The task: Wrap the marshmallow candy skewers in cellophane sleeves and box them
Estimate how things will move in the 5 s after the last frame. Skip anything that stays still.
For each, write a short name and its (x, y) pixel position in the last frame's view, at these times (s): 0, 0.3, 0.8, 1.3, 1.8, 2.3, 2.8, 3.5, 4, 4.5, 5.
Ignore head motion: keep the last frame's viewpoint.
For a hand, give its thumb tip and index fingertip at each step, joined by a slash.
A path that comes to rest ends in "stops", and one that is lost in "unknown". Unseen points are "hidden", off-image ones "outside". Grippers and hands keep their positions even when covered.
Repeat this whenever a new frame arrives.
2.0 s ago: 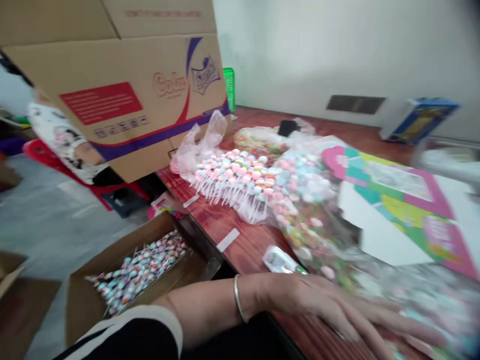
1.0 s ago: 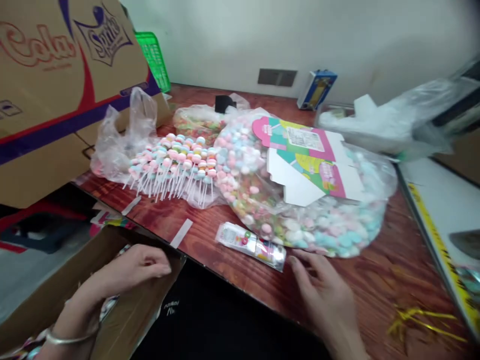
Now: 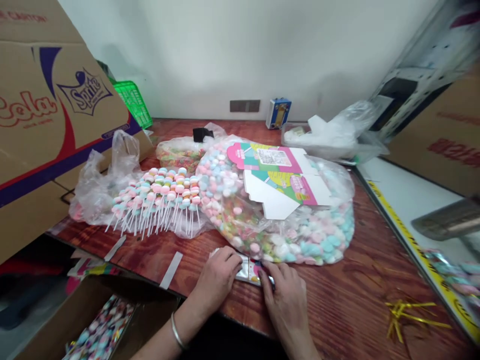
printed cellophane sleeve: hidden hidden hidden hidden hidden hidden (270, 285) (286, 285) (282, 277) (273, 271) (262, 258)
left hand: (239, 264)/(243, 266) (251, 248)/(253, 254) (310, 224)/(312, 228) (246, 279)/(249, 264) (256, 292)/(254, 263) (265, 298)/(268, 270) (265, 301)/(266, 274) (261, 299)/(266, 265) (312, 285)/(311, 267) (281, 259)/(271, 261) (263, 248)/(259, 254)
right hand: (264, 270)/(262, 263) (266, 270)/(261, 262) (269, 272)/(263, 265) (259, 271)/(259, 262) (278, 280)/(277, 275) (271, 280)/(273, 270) (280, 281)/(274, 279) (317, 286)/(309, 269) (323, 284)/(320, 272) (306, 280)/(303, 300) (308, 289)/(306, 268)

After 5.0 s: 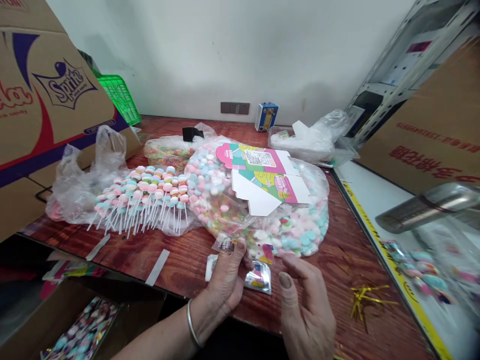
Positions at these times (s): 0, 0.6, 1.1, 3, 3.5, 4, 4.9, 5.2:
printed cellophane sleeve: (245, 251) (248, 256) (216, 246) (224, 233) (226, 240) (231, 235) (240, 238) (248, 244)
left hand: (246, 242)/(243, 248) (254, 248)/(245, 247) (216, 236)/(213, 244) (233, 224)/(233, 228) (238, 226)/(234, 235) (243, 230)/(241, 241) (244, 229)/(251, 241) (252, 235)/(259, 250)
right hand: (283, 276)/(282, 258) (269, 269)/(265, 259) (232, 259)/(228, 257) unknown

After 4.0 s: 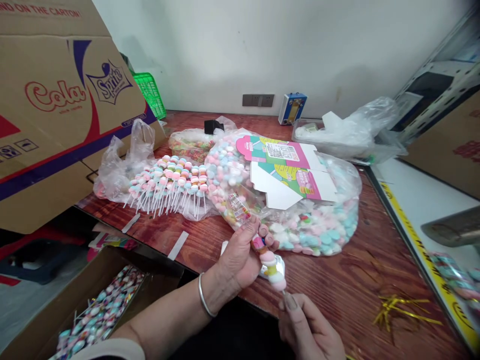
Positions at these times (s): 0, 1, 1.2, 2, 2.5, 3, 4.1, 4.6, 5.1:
printed cellophane sleeve: (247, 221) (257, 225) (264, 232) (260, 241) (263, 238) (262, 238) (267, 237) (283, 245) (306, 257)
marshmallow candy skewer: (269, 261) (269, 257) (270, 255) (267, 251) (266, 243) (264, 243) (264, 232) (282, 242) (305, 255)
left hand: (261, 217)/(257, 228) (261, 217)/(268, 230) (269, 224)/(275, 239) (259, 215)/(267, 223) (269, 224)/(277, 234) (267, 221)/(271, 229) (283, 239)/(293, 250) (304, 266)/(311, 260) (315, 277)/(322, 279)
right hand: (287, 295)/(278, 315) (285, 286)/(279, 308) (278, 288)/(274, 292) (286, 289)/(280, 288) (283, 277)/(278, 294) (284, 286)/(278, 282) (285, 271)/(281, 258) (302, 272)/(293, 279) (312, 289)/(303, 277)

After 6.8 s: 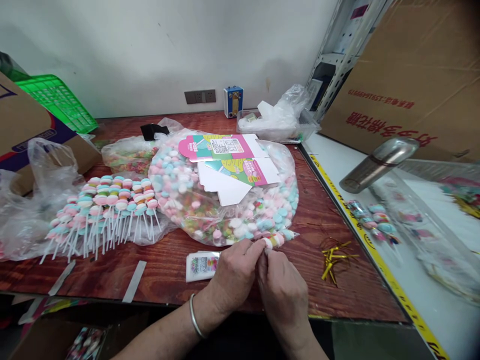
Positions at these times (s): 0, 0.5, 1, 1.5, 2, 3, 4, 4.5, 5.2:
printed cellophane sleeve: (273, 241) (273, 226) (281, 232) (262, 221) (262, 221) (267, 227) (271, 255) (135, 280) hidden
marshmallow candy skewer: (275, 241) (274, 225) (282, 232) (262, 221) (262, 221) (267, 227) (271, 255) (135, 280) hidden
gold twist tie: (264, 245) (263, 238) (263, 242) (256, 240) (257, 238) (260, 245) (276, 265) hidden hidden
left hand: (259, 253)/(267, 244) (265, 236)/(264, 235) (257, 247)/(267, 239) (254, 235)/(259, 238) (258, 236)/(264, 238) (265, 249)/(274, 245) (247, 246)/(276, 272) (151, 281)/(153, 274) (188, 318)/(193, 309)
right hand: (263, 254)/(262, 266) (265, 242)/(271, 235) (266, 246)/(264, 253) (257, 248)/(260, 244) (260, 243)/(258, 248) (263, 249)/(262, 255) (275, 267)/(274, 279) (241, 261)/(239, 263) (237, 254)/(233, 249)

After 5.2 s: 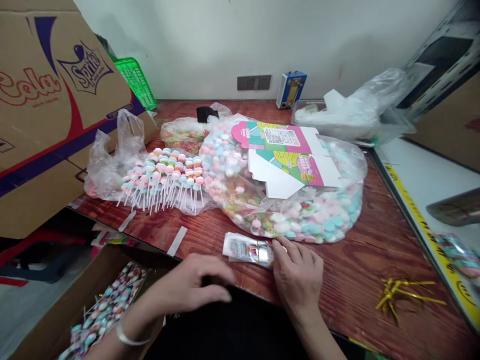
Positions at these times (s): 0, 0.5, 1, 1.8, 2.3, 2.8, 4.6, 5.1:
printed cellophane sleeve: hidden (319, 259) (295, 252) (285, 247) (273, 235) (240, 225) (256, 236) (257, 232)
left hand: (228, 286)/(230, 281) (272, 274)/(274, 250) (290, 240)/(280, 238) (283, 234)/(270, 241) (270, 225)/(263, 230) (236, 214)/(231, 221) (262, 221)/(255, 221) (262, 210)/(260, 215)
right hand: (277, 247)/(272, 241) (332, 273)/(329, 262) (311, 257)/(320, 238) (302, 253)/(294, 264) (300, 252)/(300, 241) (268, 237)/(263, 233) unknown

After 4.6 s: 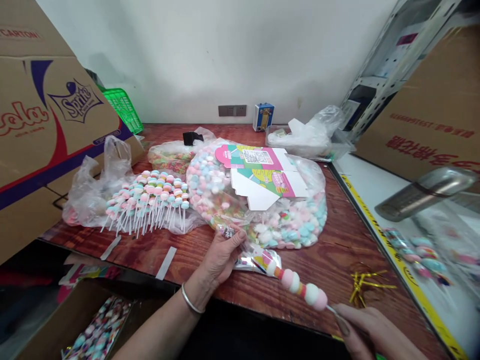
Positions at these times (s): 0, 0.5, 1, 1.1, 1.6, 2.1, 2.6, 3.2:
printed cellophane sleeve: (241, 246) (242, 243) (246, 247) (246, 248) (250, 249) (252, 251) (255, 251) (256, 249)
marshmallow candy skewer: hidden hidden (267, 280) (267, 279) (264, 273) (262, 269) (264, 266) (260, 258)
left hand: (245, 232)/(240, 232) (244, 222)/(243, 227) (250, 222)/(247, 232) (251, 223)/(248, 233) (254, 227)/(252, 235) (255, 227)/(255, 237) (257, 226)/(258, 235) (254, 225)/(258, 233)

